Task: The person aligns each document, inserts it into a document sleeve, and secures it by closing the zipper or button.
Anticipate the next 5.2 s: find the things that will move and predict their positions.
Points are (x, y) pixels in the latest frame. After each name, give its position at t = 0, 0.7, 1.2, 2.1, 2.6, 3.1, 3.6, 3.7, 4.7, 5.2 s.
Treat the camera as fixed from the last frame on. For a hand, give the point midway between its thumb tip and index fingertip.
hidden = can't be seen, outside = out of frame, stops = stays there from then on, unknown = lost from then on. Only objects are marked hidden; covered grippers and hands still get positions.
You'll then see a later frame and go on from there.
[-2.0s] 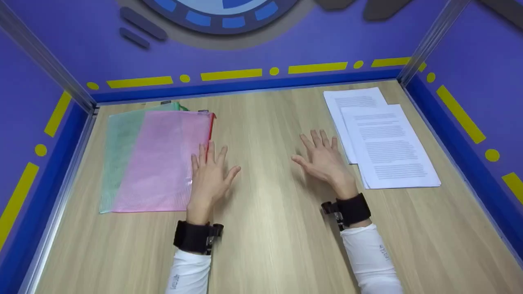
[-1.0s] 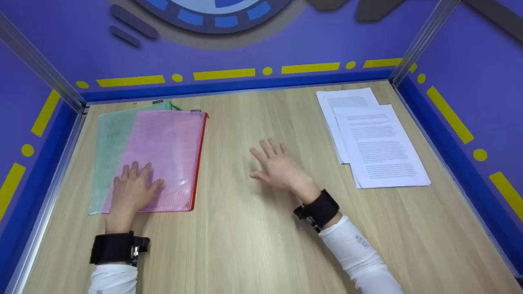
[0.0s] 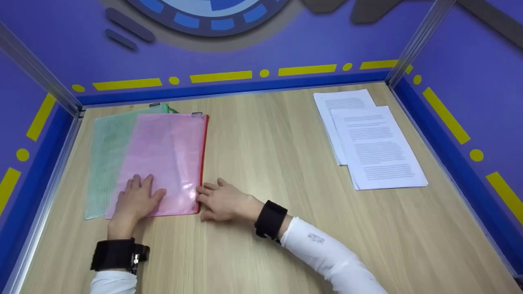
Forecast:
pink mesh document sleeve with red zipper: (162, 163) (201, 152) (214, 155) (227, 153) (240, 154) (242, 153) (253, 156) (255, 158) (256, 161) (258, 165)
left hand: (162, 185) (204, 188) (203, 183) (213, 186) (232, 190) (218, 174) (236, 192) (233, 191) (216, 162) (221, 164)
right hand: (202, 209) (247, 183) (245, 185) (260, 183) (280, 173) (270, 182) (287, 170) (290, 166) (303, 145) (301, 142)

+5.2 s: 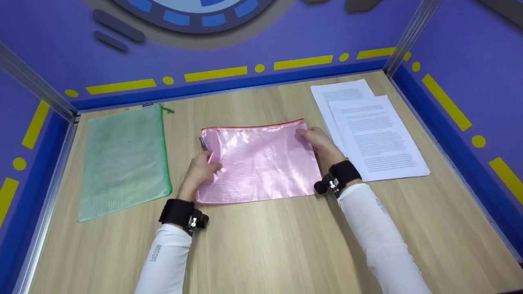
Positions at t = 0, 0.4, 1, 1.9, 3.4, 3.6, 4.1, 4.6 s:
pink mesh document sleeve with red zipper: (257, 163) (257, 166) (257, 164) (261, 169) (267, 151) stops
left hand: (220, 163) (221, 165) (207, 150) (210, 145) (239, 145) (241, 148) (241, 157) (244, 159)
right hand: (300, 137) (296, 136) (299, 133) (303, 133) (252, 156) (249, 158) (249, 165) (252, 165)

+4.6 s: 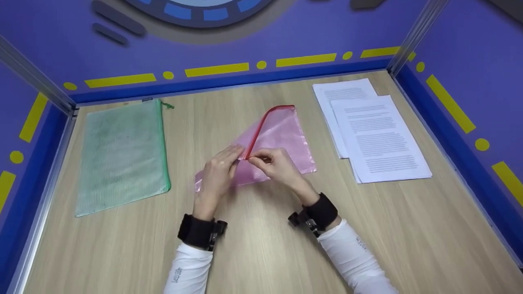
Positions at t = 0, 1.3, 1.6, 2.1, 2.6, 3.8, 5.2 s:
pink mesh document sleeve with red zipper: (266, 152) (268, 154) (268, 155) (266, 159) (261, 166) (255, 166) (250, 168)
left hand: (244, 157) (247, 160) (246, 159) (239, 157) (224, 153) (203, 149) (202, 146)
right hand: (252, 163) (268, 146) (271, 144) (276, 142) (291, 136) (311, 131) (277, 137)

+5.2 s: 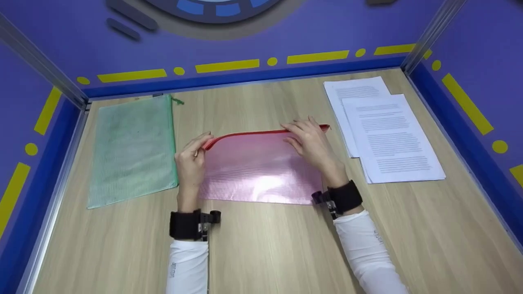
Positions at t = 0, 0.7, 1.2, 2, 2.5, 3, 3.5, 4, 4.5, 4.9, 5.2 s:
pink mesh document sleeve with red zipper: (260, 166) (257, 154) (255, 149) (250, 155) (245, 159) (246, 159) (247, 156) (248, 152) (250, 144) stops
left hand: (212, 142) (198, 139) (232, 154) (223, 156) (213, 160) (219, 168) (230, 177) (232, 179) stops
right hand: (287, 135) (301, 131) (309, 129) (294, 150) (298, 159) (286, 161) (278, 175) (271, 162) (272, 140) (273, 147) (274, 159)

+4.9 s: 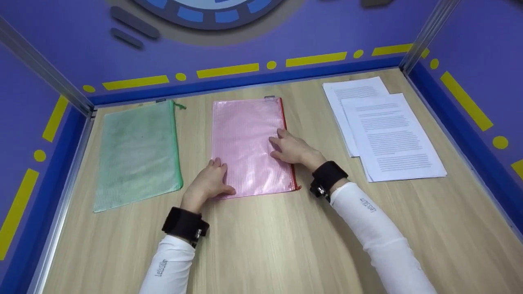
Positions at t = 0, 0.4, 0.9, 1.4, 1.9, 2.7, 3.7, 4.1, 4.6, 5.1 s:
pink mesh document sleeve with red zipper: (252, 146) (251, 147) (251, 147) (251, 147) (251, 147) (248, 145) (241, 145) stops
stack of printed white pages: (391, 136) (391, 136) (391, 136) (391, 136) (392, 136) (380, 140) (330, 144) (330, 144) (331, 144) hidden
left hand: (234, 182) (235, 183) (234, 181) (235, 181) (235, 181) (231, 182) (228, 182) (285, 178) (323, 185) unknown
right hand: (274, 149) (275, 161) (286, 166) (335, 144) (389, 133) (355, 154) (325, 144) (350, 143) (349, 143) unknown

